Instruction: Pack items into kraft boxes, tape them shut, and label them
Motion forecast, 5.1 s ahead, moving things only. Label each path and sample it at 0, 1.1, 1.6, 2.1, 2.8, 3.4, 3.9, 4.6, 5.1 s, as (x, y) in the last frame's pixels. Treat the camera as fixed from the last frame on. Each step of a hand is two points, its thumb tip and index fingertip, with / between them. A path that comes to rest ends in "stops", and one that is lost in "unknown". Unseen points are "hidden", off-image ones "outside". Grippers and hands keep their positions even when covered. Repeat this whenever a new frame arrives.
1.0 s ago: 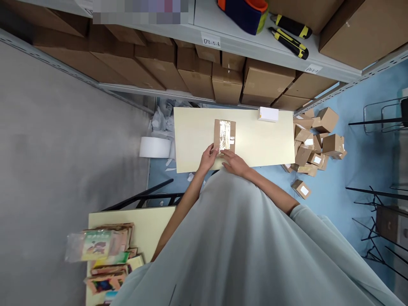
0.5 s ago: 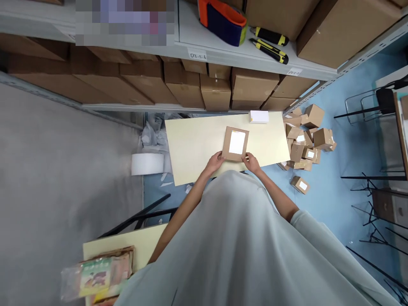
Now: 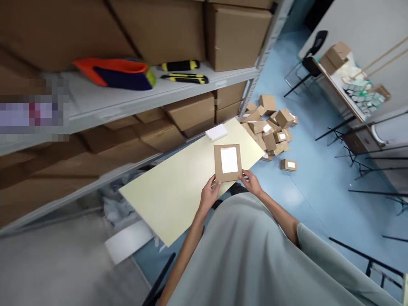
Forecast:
kraft box with white label: (228, 162) (273, 144) (274, 134) (267, 127) (272, 127) stops
left hand: (220, 181)/(217, 174) (282, 141)/(278, 140) (280, 127)/(278, 127) unknown
right hand: (240, 177)/(237, 171) (296, 144)/(291, 144) (294, 128)/(290, 131) (281, 125)/(278, 125) (280, 124)/(276, 129) (256, 217)/(248, 213) outside outside outside

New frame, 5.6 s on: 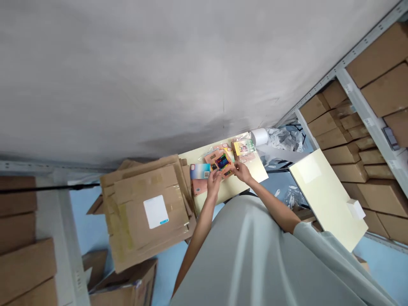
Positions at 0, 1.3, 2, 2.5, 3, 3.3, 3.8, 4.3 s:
pink booklet with colorful cover: (222, 162) (341, 203) (348, 183) (357, 180) (358, 183) (358, 183) (363, 185) (356, 185)
left hand: (221, 171)/(218, 170) (355, 199)/(342, 196) (355, 182)/(342, 180) (360, 172)/(349, 173) (365, 178)/(353, 175) (364, 179)/(353, 175) (374, 186)/(361, 180) (373, 183)/(361, 184)
right hand: (229, 168)/(232, 168) (362, 206)/(353, 200) (361, 189)/(347, 191) (374, 185)/(363, 187) (379, 190)/(364, 188) (381, 191)/(366, 189) (382, 192)/(368, 189) (362, 189)/(362, 187)

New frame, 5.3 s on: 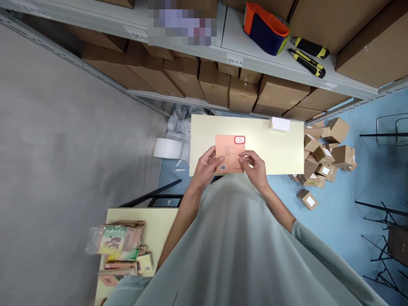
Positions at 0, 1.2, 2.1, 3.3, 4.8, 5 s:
pink booklet with colorful cover: (230, 154) (238, 157) (228, 148) (203, 126) stops
translucent white foam wrap sheet: (186, 150) (186, 150) (186, 150) (207, 156) (197, 161) (199, 159)
left hand: (225, 156)/(225, 146) (229, 156)/(226, 156) (214, 150)/(214, 150) (186, 148)/(185, 144) (193, 165)/(193, 167) (199, 163)/(198, 165)
right hand: (238, 158)/(239, 157) (239, 158)/(238, 155) (232, 152)/(232, 147) (218, 143)/(222, 141) (217, 162)/(215, 160) (224, 157)/(223, 156)

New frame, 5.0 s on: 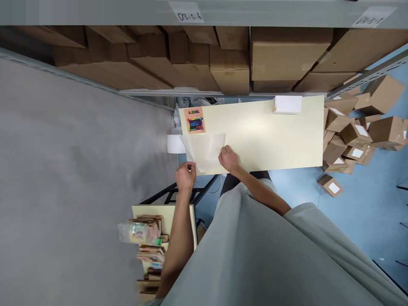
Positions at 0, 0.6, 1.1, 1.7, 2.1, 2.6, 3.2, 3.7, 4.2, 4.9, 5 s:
translucent white foam wrap sheet: (204, 152) (232, 148) (224, 148) (225, 149) (226, 150) (246, 152) (240, 149) (236, 149) (227, 149) (236, 147) (236, 147)
left hand: (194, 164)/(194, 165) (235, 148)/(231, 143) (225, 148)/(226, 149) (220, 148)/(220, 149) (215, 152)/(216, 153) (258, 150)/(258, 153) (255, 150)/(253, 143) (222, 150)/(209, 144) (197, 158)/(189, 153) (193, 126)/(194, 125) (195, 124)/(196, 127)
right hand: (221, 153)/(221, 152) (266, 147)/(267, 145) (244, 144)/(243, 145) (243, 145)/(244, 146) (240, 143)/(241, 151) (293, 143)/(293, 153) (296, 135)/(297, 135) (251, 146)/(251, 141) (208, 147)/(208, 141) (203, 132)/(203, 126) (204, 130)/(205, 125)

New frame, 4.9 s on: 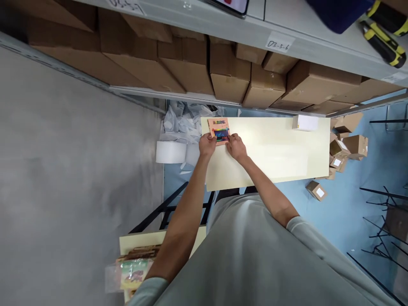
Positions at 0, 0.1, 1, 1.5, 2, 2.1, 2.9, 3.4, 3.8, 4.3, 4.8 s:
pink booklet with colorful cover: (219, 131) (222, 130) (298, 157) (296, 156) (295, 156) (295, 157) (301, 156) (301, 154) (287, 154) (285, 157) (286, 158)
translucent white foam wrap sheet: (258, 158) (258, 158) (258, 158) (258, 158) (258, 158) (258, 158) (268, 157) (267, 155) (255, 152) (249, 156) (251, 160)
left hand: (217, 136)/(216, 135) (222, 135)/(221, 138) (291, 163)/(290, 166) (289, 163)/(287, 163) (289, 164)/(286, 160) (288, 164)/(286, 160) (295, 166)/(296, 161) (299, 160)/(297, 157) (283, 157)/(281, 159) (279, 156)/(277, 156) (278, 157)/(277, 156)
right hand: (228, 143)/(227, 137) (230, 142)/(229, 136) (305, 160)/(302, 159) (305, 159)/(302, 158) (301, 157)/(300, 159) (300, 157)/(300, 159) (305, 155)/(307, 159) (301, 158)/(299, 157) (286, 164)/(283, 160) (290, 158)/(291, 157) (291, 159)/(294, 159)

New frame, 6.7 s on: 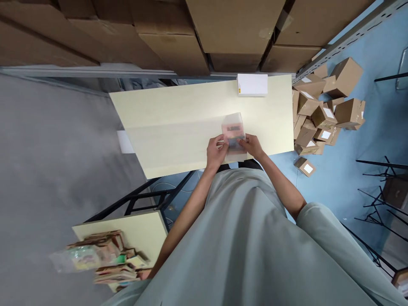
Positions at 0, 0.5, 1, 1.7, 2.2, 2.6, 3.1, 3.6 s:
pink booklet with colorful cover: (234, 136) (254, 133) (235, 135) (234, 138) (250, 133) (240, 137) (229, 134) (227, 138)
translucent white foam wrap sheet: (188, 143) (200, 142) (190, 141) (189, 143) (195, 140) (185, 142) (183, 141) (178, 144)
left hand: (226, 142)/(224, 135) (249, 141)/(248, 134) (232, 138)/(230, 134) (229, 140)/(226, 135) (246, 141)/(246, 134) (237, 146)/(239, 141) (224, 149)/(221, 149) (217, 143)/(219, 136)
right hand: (235, 138)/(242, 143) (256, 135)/(262, 139) (242, 137)/(239, 135) (237, 137)/(241, 137) (255, 133)/(260, 133) (240, 138)/(241, 133) (224, 148)/(224, 141) (258, 42)/(254, 35)

